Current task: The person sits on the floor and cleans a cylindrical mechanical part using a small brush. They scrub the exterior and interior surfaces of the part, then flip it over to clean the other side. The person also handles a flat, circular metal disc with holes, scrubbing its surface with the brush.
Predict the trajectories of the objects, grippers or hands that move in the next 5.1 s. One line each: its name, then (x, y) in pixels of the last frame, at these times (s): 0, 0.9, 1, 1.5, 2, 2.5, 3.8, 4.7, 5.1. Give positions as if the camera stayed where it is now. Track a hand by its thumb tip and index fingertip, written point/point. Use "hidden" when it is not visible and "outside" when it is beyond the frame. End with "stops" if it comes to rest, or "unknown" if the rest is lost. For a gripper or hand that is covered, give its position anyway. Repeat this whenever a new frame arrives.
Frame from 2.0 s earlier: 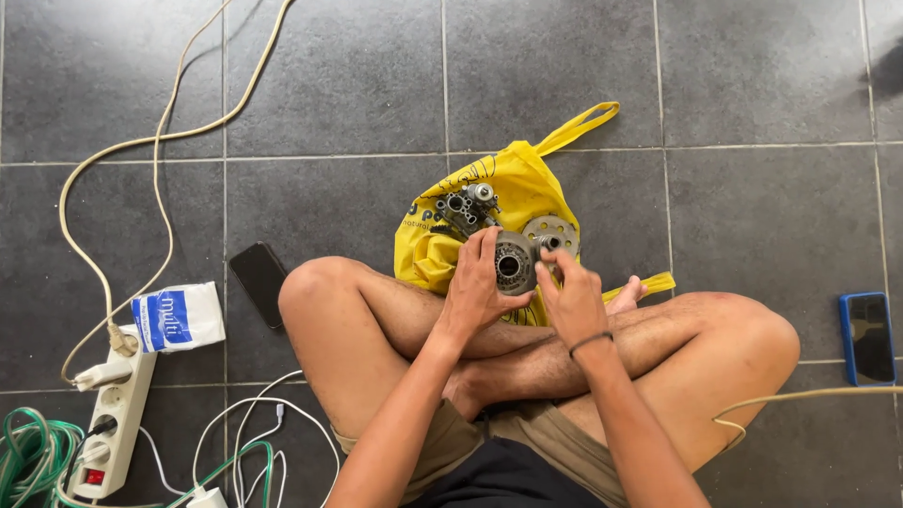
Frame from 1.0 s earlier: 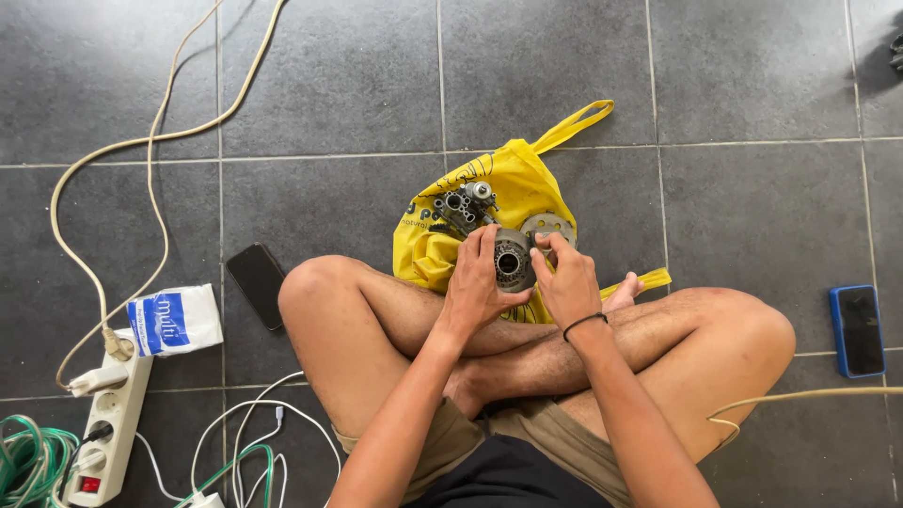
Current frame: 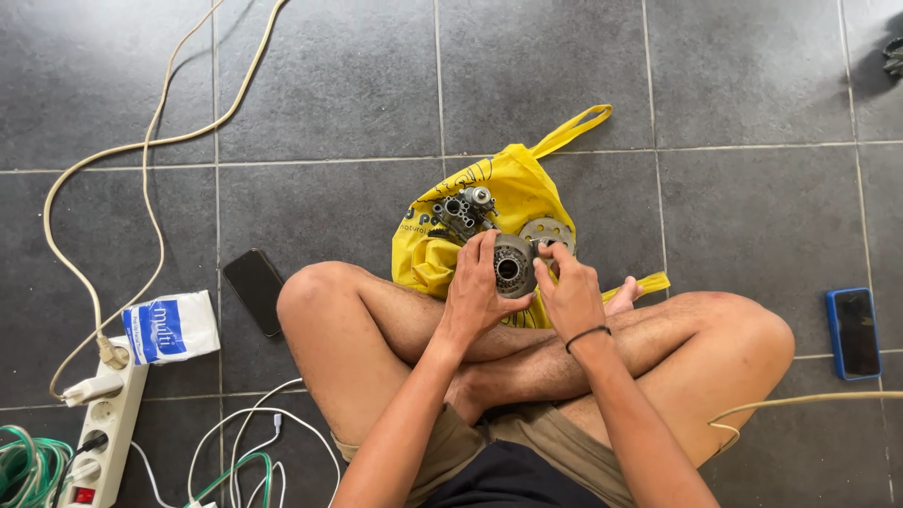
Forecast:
small yellow-handled brush: (543, 251) (562, 270) (558, 269) (634, 267) (617, 226) (623, 217) (601, 225) (613, 226) (604, 232)
left hand: (529, 296)/(497, 230) (521, 310)/(505, 233) (517, 309)/(512, 232) (520, 314)/(478, 222) (520, 308)/(488, 227) stops
right hand: (536, 261)/(537, 258) (563, 273)/(562, 258) (560, 273)/(557, 257) (541, 262)/(555, 257) (531, 268)/(557, 257) (529, 266)/(556, 250) (516, 280)/(541, 265) (520, 267)/(548, 260) (515, 277)/(542, 266)

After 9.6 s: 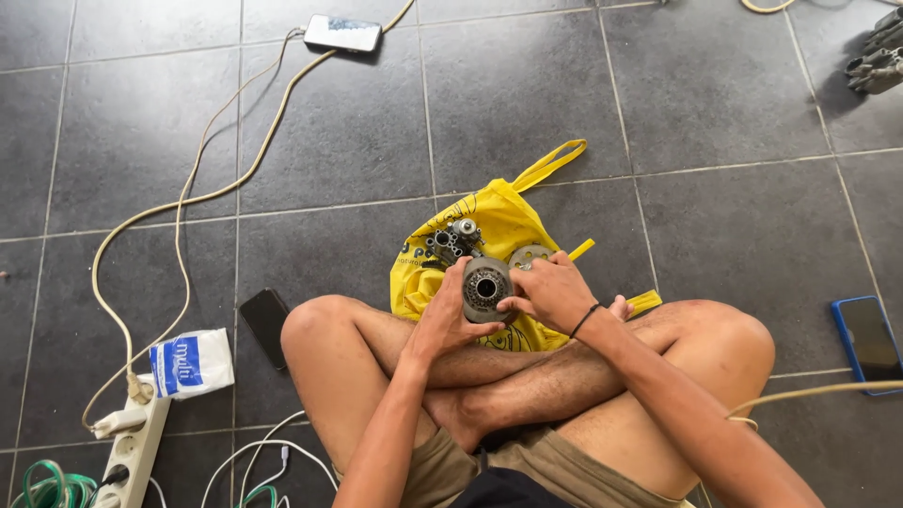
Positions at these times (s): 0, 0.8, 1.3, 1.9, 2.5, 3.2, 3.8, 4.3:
small yellow-handled brush: (574, 254) (585, 252) (577, 254) (586, 252) (575, 255) (582, 256) (587, 257) (592, 259)

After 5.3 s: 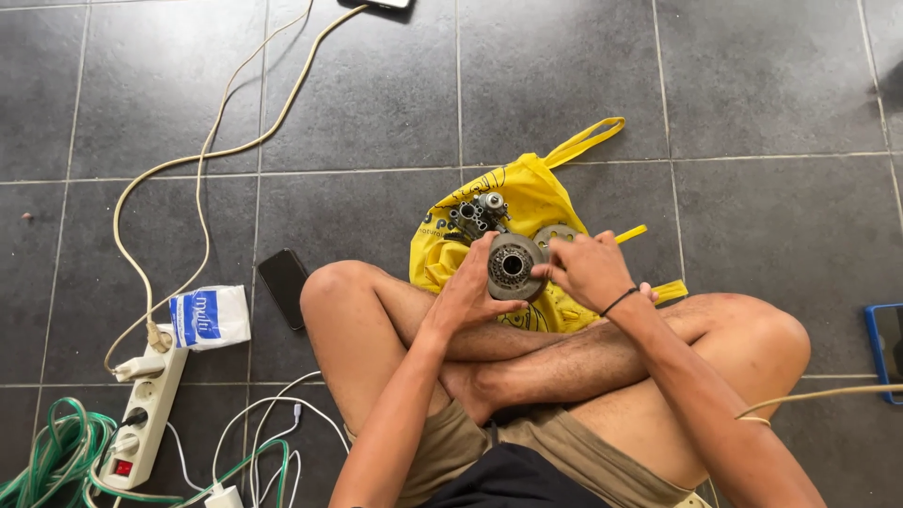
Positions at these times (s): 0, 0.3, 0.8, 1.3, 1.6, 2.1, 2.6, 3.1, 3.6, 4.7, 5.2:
small yellow-handled brush: (624, 236) (621, 236) (623, 235) (621, 236) (624, 237) (623, 236) (628, 233) (623, 221) (617, 257) (599, 231) (587, 272)
metal disc with holes: (555, 241) (555, 241) (555, 241) (555, 241) (555, 241) (555, 241) (555, 241) (555, 241) (554, 251) (564, 222) (588, 226)
right hand: (530, 270)/(558, 265) (529, 269)/(558, 268) (530, 269)/(558, 266) (528, 275)/(556, 268) (530, 273)/(560, 268) (530, 270)/(559, 264) (533, 263)/(562, 257) (582, 201)/(603, 216) (553, 264)/(563, 239) (586, 222)/(588, 233) (606, 218)/(601, 228)

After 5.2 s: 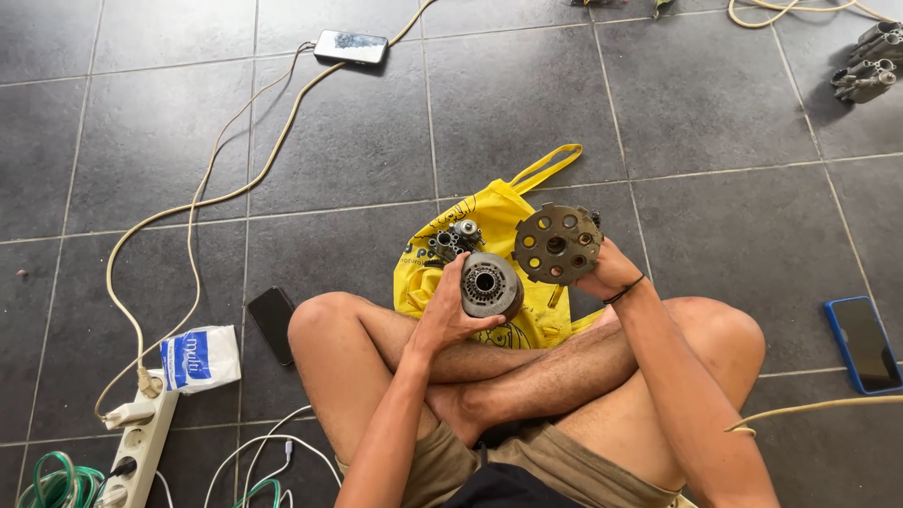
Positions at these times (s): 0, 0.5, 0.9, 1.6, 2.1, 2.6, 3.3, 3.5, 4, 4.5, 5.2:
cylindrical clutch hub assembly: (488, 285) (497, 286) (510, 293) (488, 304) (488, 304) (488, 304) (488, 304) (488, 304) (488, 304) hidden hidden
small yellow-handled brush: (562, 288) (561, 276) (574, 262) (572, 271) (567, 277) (552, 254) (536, 255) (532, 255) (529, 266) (544, 279) (536, 295)
metal disc with holes: (557, 244) (573, 219) (601, 198) (584, 210) (565, 220) (509, 269) (479, 279) (482, 277) (483, 282) stops
flat metal clutch ring: (485, 282) (489, 282) (493, 286) (436, 263) (435, 277) (426, 283) stops
left hand: (505, 323)/(467, 249) (512, 321)/(486, 244) (496, 323)/(502, 259) (455, 291)/(430, 233) (453, 310)/(439, 257) (457, 273)/(468, 249) (460, 263)/(460, 259) (464, 261)/(464, 261) (472, 256)/(468, 256) (507, 319)/(449, 258) (510, 312)/(472, 253)
right hand: (573, 236)/(569, 246) (597, 213)/(581, 218) (609, 194)/(611, 217) (595, 201)/(596, 223) (567, 214)/(568, 236) (518, 252)/(519, 276) (506, 257)/(500, 265) (507, 257)/(504, 262) (508, 269)/(513, 280) (549, 280)/(544, 275) (541, 301)/(539, 290)

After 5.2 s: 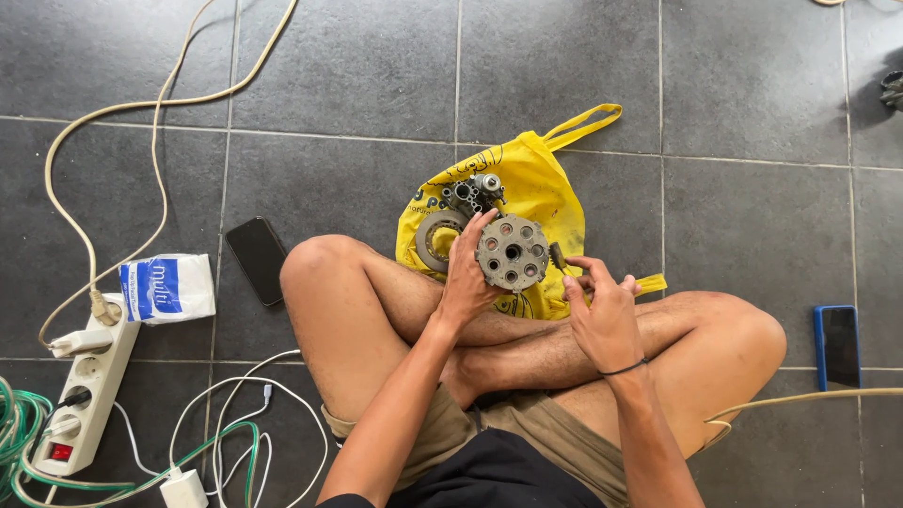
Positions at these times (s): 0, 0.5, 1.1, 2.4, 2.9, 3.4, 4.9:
small yellow-handled brush: (563, 268) (539, 256) (530, 241) (529, 235) (541, 239) (528, 236) (520, 257)
left hand: (531, 281)/(497, 211) (528, 309)/(486, 221) (520, 268)/(493, 206) (519, 271)/(499, 218) (515, 264)/(495, 212) (515, 270)/(497, 217) (529, 292)/(496, 210)
right hand: (569, 276)/(566, 263) (542, 267)/(538, 263) (538, 257)/(533, 251) (535, 252)/(530, 246) (547, 253)/(544, 247) (534, 251)/(531, 243) (529, 274)/(523, 271)

